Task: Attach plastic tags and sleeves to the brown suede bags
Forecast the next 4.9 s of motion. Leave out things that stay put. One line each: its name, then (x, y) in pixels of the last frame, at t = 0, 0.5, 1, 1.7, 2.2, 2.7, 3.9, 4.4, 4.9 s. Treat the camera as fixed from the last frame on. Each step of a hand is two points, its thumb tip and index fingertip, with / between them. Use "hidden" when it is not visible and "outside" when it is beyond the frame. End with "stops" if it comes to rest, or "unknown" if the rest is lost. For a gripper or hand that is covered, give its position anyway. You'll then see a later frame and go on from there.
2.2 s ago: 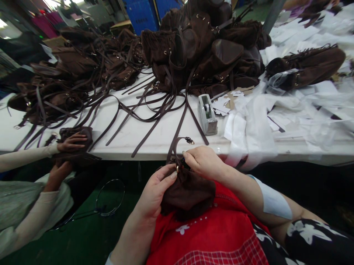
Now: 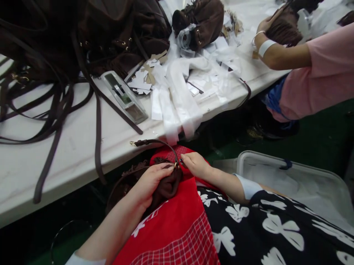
brown suede drawstring bag: (152, 188) (152, 186) (128, 193) (111, 219) outside (23, 262) (64, 120) (62, 122) (53, 122)
small blue lighter: hidden hidden (175, 110) (146, 109) stops
left hand: (177, 169)/(180, 166) (175, 168)/(177, 165) (82, 201)/(94, 182) (51, 249)/(67, 211) outside outside (75, 175)/(85, 171) (61, 193)/(66, 188) (62, 193)/(63, 185)
right hand: (181, 155)/(187, 167) (180, 148)/(184, 162) (166, 111)/(169, 115) (65, 195)/(4, 226) (41, 264)/outside (54, 250)/outside (125, 138)/(132, 140) (155, 116)/(157, 117) (153, 110)/(154, 113)

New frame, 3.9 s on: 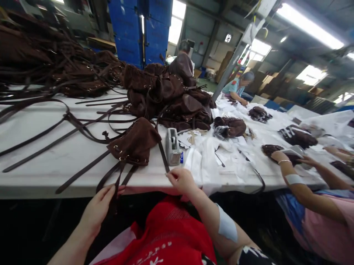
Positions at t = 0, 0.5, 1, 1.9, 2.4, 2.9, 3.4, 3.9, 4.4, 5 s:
brown suede drawstring bag: (136, 142) (134, 143) (135, 142) (135, 143) (135, 143) (135, 143) (135, 143) (135, 143) (135, 143) (120, 151)
translucent plastic sleeve: hidden hidden hidden (166, 175) (156, 185) (142, 200) (122, 221) (115, 228) (88, 253) outside
left hand: (117, 185)/(120, 185) (101, 196)/(101, 193) (112, 197)/(112, 189) (156, 172)/(157, 173) unknown
right hand: (168, 174)/(167, 178) (188, 167)/(187, 168) (191, 163)/(190, 165) (183, 172)/(179, 163) (191, 150)/(187, 148) (193, 132)/(192, 125) (119, 211)/(117, 216) (109, 233)/(118, 238) (108, 182)/(112, 170) (94, 247)/(94, 249)

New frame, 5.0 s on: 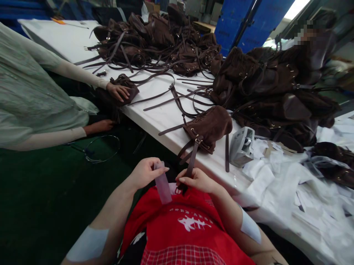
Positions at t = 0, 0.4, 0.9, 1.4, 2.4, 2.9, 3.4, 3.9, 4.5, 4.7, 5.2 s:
translucent plastic sleeve: (162, 183) (175, 180) (174, 171) (178, 183) (175, 188) (175, 187) (176, 190) (176, 188) (169, 185) (169, 189) (173, 185)
left hand: (169, 168)/(161, 173) (185, 170)/(184, 171) (178, 173)/(172, 177) (183, 183)/(178, 189) (189, 183)/(188, 183) (187, 186)/(188, 189) (188, 190)/(189, 185) (189, 186)/(190, 185) (190, 168)/(190, 169) (190, 168)/(192, 167) (188, 164)/(191, 172)
right hand: (180, 181)/(175, 181) (177, 180)/(178, 184) (203, 160)/(189, 163) (209, 157)/(196, 156) (202, 160)/(188, 164) (201, 156)/(186, 165) (199, 155)/(185, 162) (194, 156)/(184, 165) (196, 153)/(184, 156) stops

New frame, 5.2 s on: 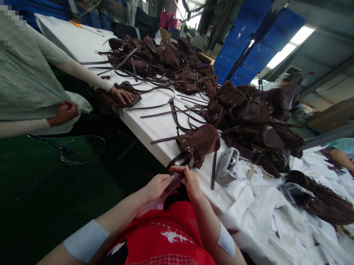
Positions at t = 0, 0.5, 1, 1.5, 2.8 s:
translucent plastic sleeve: (158, 197) (160, 199) (175, 175) hidden (177, 169)
left hand: (177, 177)/(178, 186) (182, 176)/(181, 182) (182, 179)/(180, 181) (180, 167)/(180, 177) (178, 170)/(178, 182)
right hand: (186, 167)/(173, 169) (190, 159)/(180, 161) (190, 159)/(180, 160) (184, 162)/(175, 161) (185, 164)/(181, 170)

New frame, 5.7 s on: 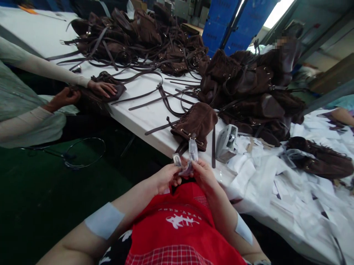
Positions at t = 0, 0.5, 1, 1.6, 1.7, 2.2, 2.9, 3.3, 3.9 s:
brown suede drawstring bag: (196, 125) (196, 125) (194, 126) (194, 125) (194, 126) (195, 126) (199, 132) (199, 128) (200, 128)
translucent plastic sleeve: (192, 155) (188, 158) (185, 156) (188, 152) (188, 152) (191, 151) (192, 153) (185, 150) (187, 150)
left hand: (184, 165)/(187, 172) (183, 166)/(181, 170) (185, 155)/(180, 162) (186, 149)/(185, 158) (186, 148)/(186, 157) (191, 157)/(192, 161) (191, 160)/(186, 163) (187, 153)/(179, 160) (188, 154)/(181, 160)
right hand: (193, 162)/(188, 161) (183, 164)/(182, 163) (184, 165)/(178, 162) (189, 161)/(187, 161) (189, 161)/(188, 161) (188, 161)/(191, 157) (194, 152)/(191, 160) (251, 148)/(247, 146) (237, 148)/(239, 146)

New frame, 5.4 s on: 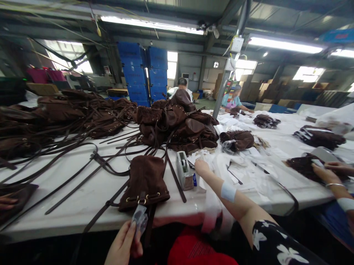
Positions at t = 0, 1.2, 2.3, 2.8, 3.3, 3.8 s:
brown suede drawstring bag: (145, 182) (136, 186) (130, 188) stops
translucent plastic sleeve: (139, 219) (132, 218) (124, 231) (121, 229) (129, 225) (132, 224)
brown cardboard tag: hidden (152, 220) (129, 226) (123, 226) hidden hidden
left hand: (138, 224)/(139, 230) (129, 220)/(134, 224) (128, 230)/(132, 230) (127, 228)/(111, 209) (133, 230)/(128, 209) (135, 225)/(140, 231)

